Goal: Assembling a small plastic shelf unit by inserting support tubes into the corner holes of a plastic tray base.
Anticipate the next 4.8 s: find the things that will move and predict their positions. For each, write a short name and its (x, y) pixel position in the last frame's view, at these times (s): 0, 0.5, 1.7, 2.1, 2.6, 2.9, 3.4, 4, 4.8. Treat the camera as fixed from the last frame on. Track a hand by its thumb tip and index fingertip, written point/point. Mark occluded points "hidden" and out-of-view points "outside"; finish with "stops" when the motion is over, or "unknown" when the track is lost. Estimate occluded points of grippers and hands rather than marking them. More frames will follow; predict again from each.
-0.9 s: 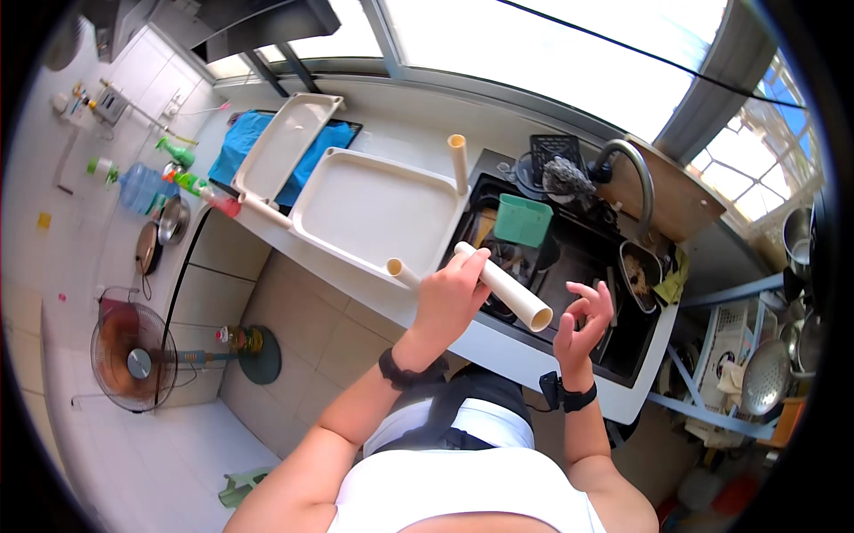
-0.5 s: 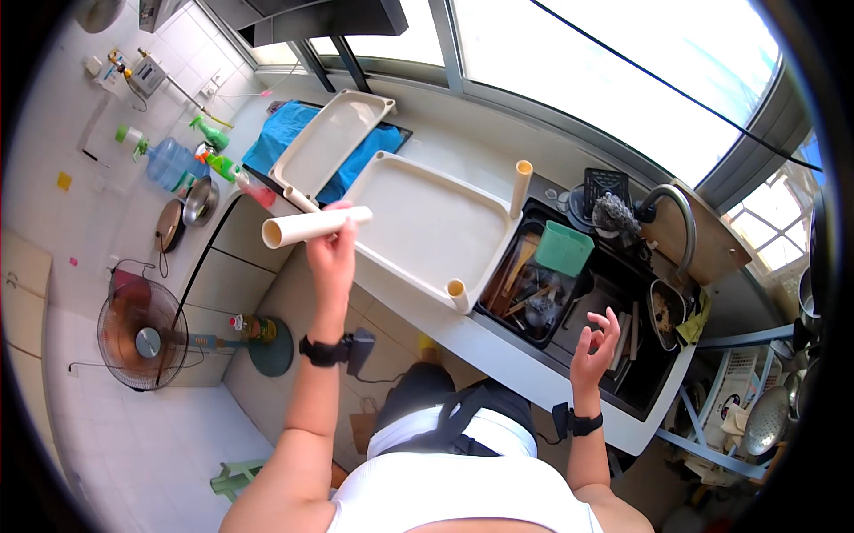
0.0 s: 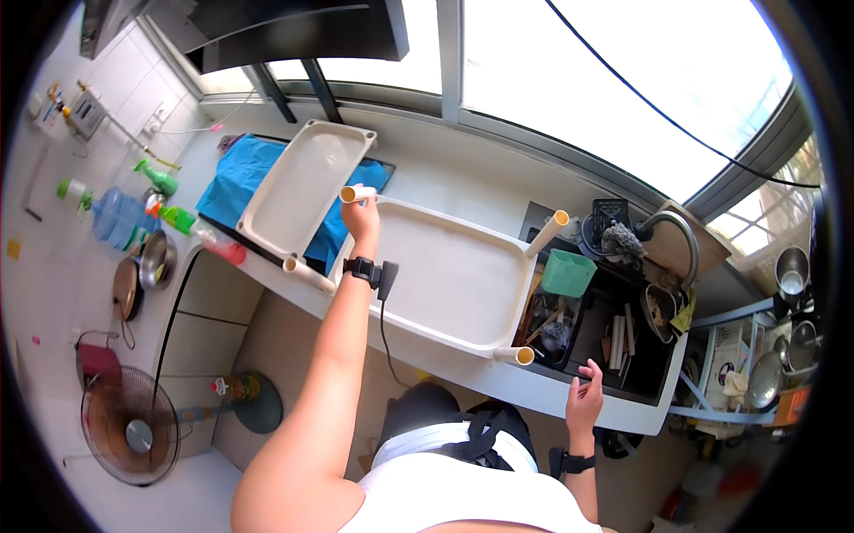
cream plastic support tube: (358, 195) (348, 183) (349, 179) (363, 177) stops
cream plastic shelf tray with corner holes: (306, 189) (306, 189) (306, 189) (306, 189) (306, 189) (303, 189) (295, 180) (278, 182) (329, 144)
left hand: (372, 189)/(362, 182) (364, 184)/(355, 185) (368, 191)/(357, 187) (369, 214)/(355, 187) (285, 257)/(280, 263) (287, 244)/(295, 246) (255, 222)/(263, 220) (212, 231)/(219, 229) (196, 210)/(204, 211)
right hand: (577, 378)/(590, 358) (570, 390)/(584, 370) (574, 384)/(587, 363) (571, 375)/(583, 353) (556, 380)/(565, 358) (550, 392)/(560, 370) (541, 392)/(551, 370) (536, 391)/(546, 369) (605, 371)/(617, 352)

